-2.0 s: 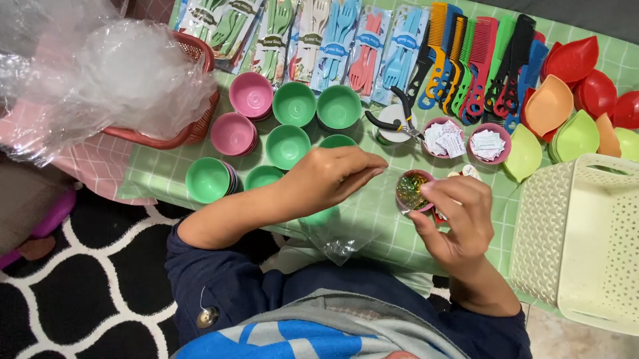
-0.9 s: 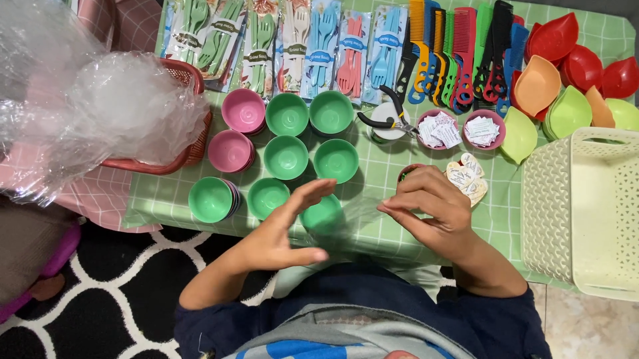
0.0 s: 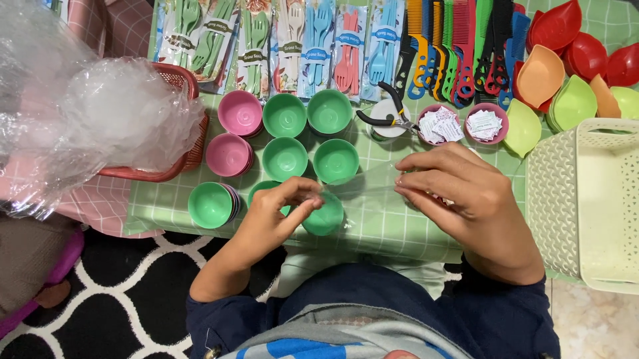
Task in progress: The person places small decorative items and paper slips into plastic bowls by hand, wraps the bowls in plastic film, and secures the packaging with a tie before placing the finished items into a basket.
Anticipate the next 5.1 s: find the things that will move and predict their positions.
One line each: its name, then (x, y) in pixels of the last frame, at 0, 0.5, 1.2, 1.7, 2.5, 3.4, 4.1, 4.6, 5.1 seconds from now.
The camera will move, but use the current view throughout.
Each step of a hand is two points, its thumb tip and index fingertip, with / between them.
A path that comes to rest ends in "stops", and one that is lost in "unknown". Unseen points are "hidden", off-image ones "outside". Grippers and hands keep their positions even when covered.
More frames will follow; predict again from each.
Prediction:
clear plastic bag: (359, 199) (366, 176) (372, 194) (358, 194) (327, 175) (368, 178) (372, 196) (374, 203) (376, 201)
green plastic bowl: (336, 161) (336, 161) (336, 161) (336, 161) (334, 163) (429, 97) (410, 122) (391, 155) (386, 162)
left hand: (317, 203)/(321, 191) (314, 188)/(319, 178) (364, 207)/(361, 151) (360, 175)/(372, 174) (304, 157)/(318, 152) (355, 170)/(367, 168) (349, 161)/(371, 147) (358, 167)/(376, 147) (366, 175)/(372, 142)
right hand: (400, 192)/(399, 185) (419, 178)/(416, 176) (404, 194)/(383, 155) (395, 188)/(379, 152) (353, 150)/(358, 143) (474, 101)/(485, 113) (450, 117)/(460, 129) (428, 145)/(438, 148) (425, 153)/(429, 154)

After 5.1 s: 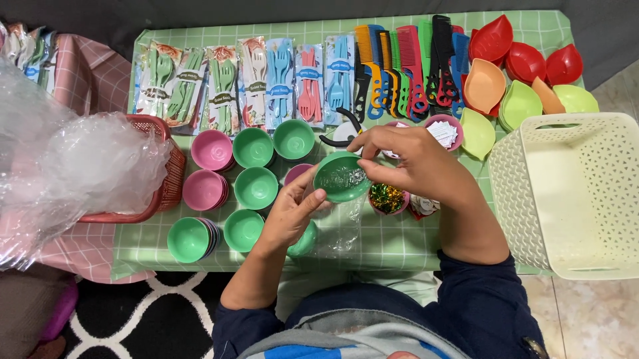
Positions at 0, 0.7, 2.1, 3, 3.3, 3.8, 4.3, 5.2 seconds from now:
clear plastic bag: (337, 214) (340, 220) (343, 223) (337, 225) (337, 225) (345, 224) (348, 227) (356, 213)
green plastic bowl: (342, 177) (348, 181) (346, 192) (337, 196) (337, 196) (351, 193) (355, 199) (353, 191)
white paper slip: hidden hidden hidden (398, 131) (406, 118) (375, 153) (357, 183) (351, 180)
left hand: (324, 190)/(328, 160) (316, 191)/(335, 162) (321, 204)/(333, 181) (315, 207)/(326, 185) (315, 205)/(328, 184) (332, 197)/(343, 174) (337, 200)/(348, 174) (339, 191)/(354, 158)
right hand: (361, 163)/(364, 164) (355, 154)/(353, 158) (394, 146)/(394, 130) (396, 125)/(392, 121) (408, 110)/(405, 100) (384, 145)/(381, 138) (356, 172)/(344, 176) (369, 176)/(362, 173)

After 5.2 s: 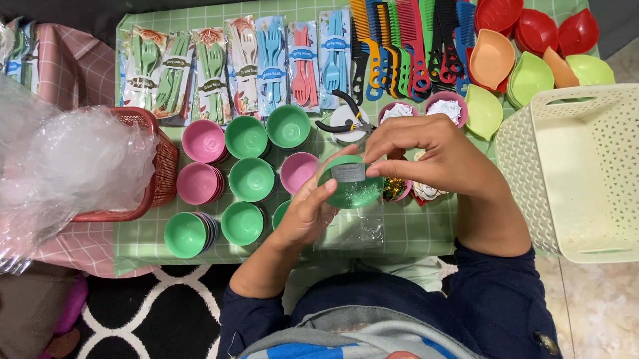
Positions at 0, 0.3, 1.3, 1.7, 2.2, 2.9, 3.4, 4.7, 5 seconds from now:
clear plastic bag: (354, 207) (361, 185) (338, 204) (360, 193) (364, 180) (372, 191) (370, 190) (355, 173) (356, 177)
green plastic bowl: (351, 182) (361, 174) (342, 220) (360, 193) (366, 190) (372, 205) (369, 210) (347, 193) (349, 194)
white paper slip: (348, 173) (355, 165) (333, 214) (364, 193) (361, 186) (368, 203) (365, 207) (339, 190) (342, 192)
left hand: (336, 184)/(351, 147) (326, 174)/(334, 126) (339, 161)/(342, 161) (354, 189)/(339, 128) (357, 185)/(369, 159) (363, 207)/(372, 159) (343, 178)/(360, 167) (339, 154)/(359, 146) (345, 160)/(363, 151)
right hand: (367, 168)/(359, 166) (376, 156)/(372, 153) (355, 198)/(350, 203) (379, 170)/(368, 174) (380, 182)/(377, 168) (389, 167)/(387, 164) (394, 165)/(393, 163) (395, 148)/(378, 103) (366, 148)/(352, 142)

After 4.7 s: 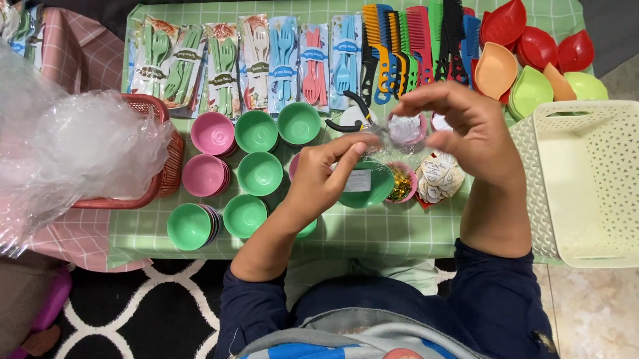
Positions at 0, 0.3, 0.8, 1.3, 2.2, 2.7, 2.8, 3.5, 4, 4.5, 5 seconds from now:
clear plastic bag: (374, 165) (374, 170) (374, 175) (371, 160) (377, 181) (376, 167) (376, 167) (370, 161) (367, 162) (372, 169) (358, 153)
green plastic bowl: (365, 184) (367, 186) (366, 188) (367, 177) (373, 198) (371, 180) (370, 175) (367, 175) (368, 177) (372, 185) (364, 168)
white paper slip: (357, 181) (360, 184) (359, 185) (362, 174) (368, 197) (371, 177) (371, 176) (366, 169) (366, 172) (371, 180) (363, 164)
left hand: (360, 145)/(380, 139) (364, 152)/(382, 145) (368, 153)/(377, 148) (366, 150)/(370, 151) (376, 162)/(379, 171) (379, 167)/(371, 149) (378, 163)/(369, 154) (358, 146)/(355, 146) (348, 138)/(355, 143) (367, 151)/(360, 148) (343, 137)/(341, 140)
right hand: (419, 139)/(402, 97) (387, 141)/(374, 134) (388, 133)/(374, 143) (391, 147)/(375, 121) (388, 160)/(387, 164) (383, 152)/(379, 154) (382, 150)/(377, 151) (372, 150)/(367, 151) (367, 146)/(359, 147) (371, 141)/(359, 139) (359, 140)/(354, 135)

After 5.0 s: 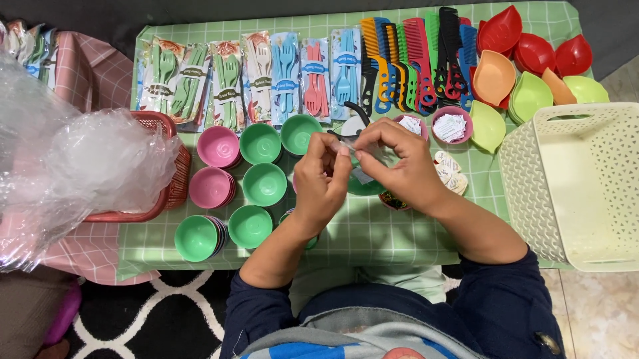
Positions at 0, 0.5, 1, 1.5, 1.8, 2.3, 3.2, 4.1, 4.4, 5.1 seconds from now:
clear plastic bag: (357, 165) (351, 164) (352, 155) (350, 162) (348, 162) (348, 163) (371, 176) (369, 186) (358, 171) (351, 173)
green plastic bowl: (363, 179) (359, 179) (366, 182) (358, 182) (360, 180) (358, 181) (371, 188) (369, 199) (361, 189) (354, 185)
white paper slip: (362, 176) hidden hidden hidden hidden hidden (371, 185) (368, 195) (360, 187) (351, 185)
left hand: (342, 149)/(340, 152) (328, 144)/(342, 152) (360, 160)/(353, 157) (338, 151)/(341, 154) (336, 147)/(343, 153) (332, 148)/(348, 155) (366, 174)/(376, 158) (371, 172)/(382, 182) (349, 149)/(363, 163) (334, 141)/(346, 153)
right hand: (358, 152)/(353, 147) (350, 150)/(346, 153) (362, 141)/(352, 138) (354, 153)/(356, 145) (348, 155)/(351, 154) (351, 151)/(347, 147) (371, 158)/(370, 162) (379, 148)/(378, 153) (380, 166)/(384, 161) (395, 190)/(396, 185)

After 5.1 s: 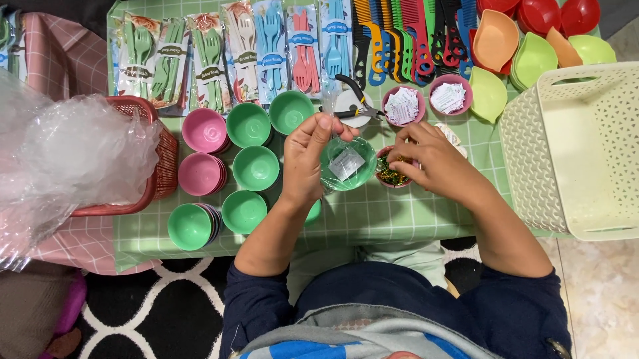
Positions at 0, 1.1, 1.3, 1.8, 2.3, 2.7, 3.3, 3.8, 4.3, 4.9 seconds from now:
clear plastic bag: (345, 152) (346, 153) (346, 154) (347, 153) (358, 160) (369, 173) (368, 137) (353, 137) (359, 159) (363, 157)
green plastic bowl: (348, 164) (348, 166) (349, 166) (350, 166) (356, 173) (361, 184) (338, 163) (345, 158) (359, 173) (367, 170)
white paper slip: (345, 164) (345, 166) (346, 166) (347, 167) (352, 172) hidden hidden hidden (357, 172) (366, 168)
metallic twist tie: hidden hidden hidden hidden (402, 153) (393, 153) (374, 137) (367, 128) (363, 143) (363, 149)
left hand: (325, 117)/(339, 130) (331, 122)/(345, 135) (331, 122)/(345, 134) (334, 121)/(348, 135) (366, 132)/(376, 146) (381, 158)/(386, 165) (363, 146)/(368, 152) (351, 131)/(359, 138) (362, 140)/(370, 140) (356, 148)/(366, 150)
right hand: (392, 167)/(394, 161) (394, 176)/(400, 170) (396, 165)/(391, 161) (404, 163)/(404, 161) (410, 157)/(407, 156) (396, 152)/(395, 154) (374, 137)/(377, 140) (374, 124)/(382, 127) (364, 157)/(370, 154) (377, 145)/(372, 150)

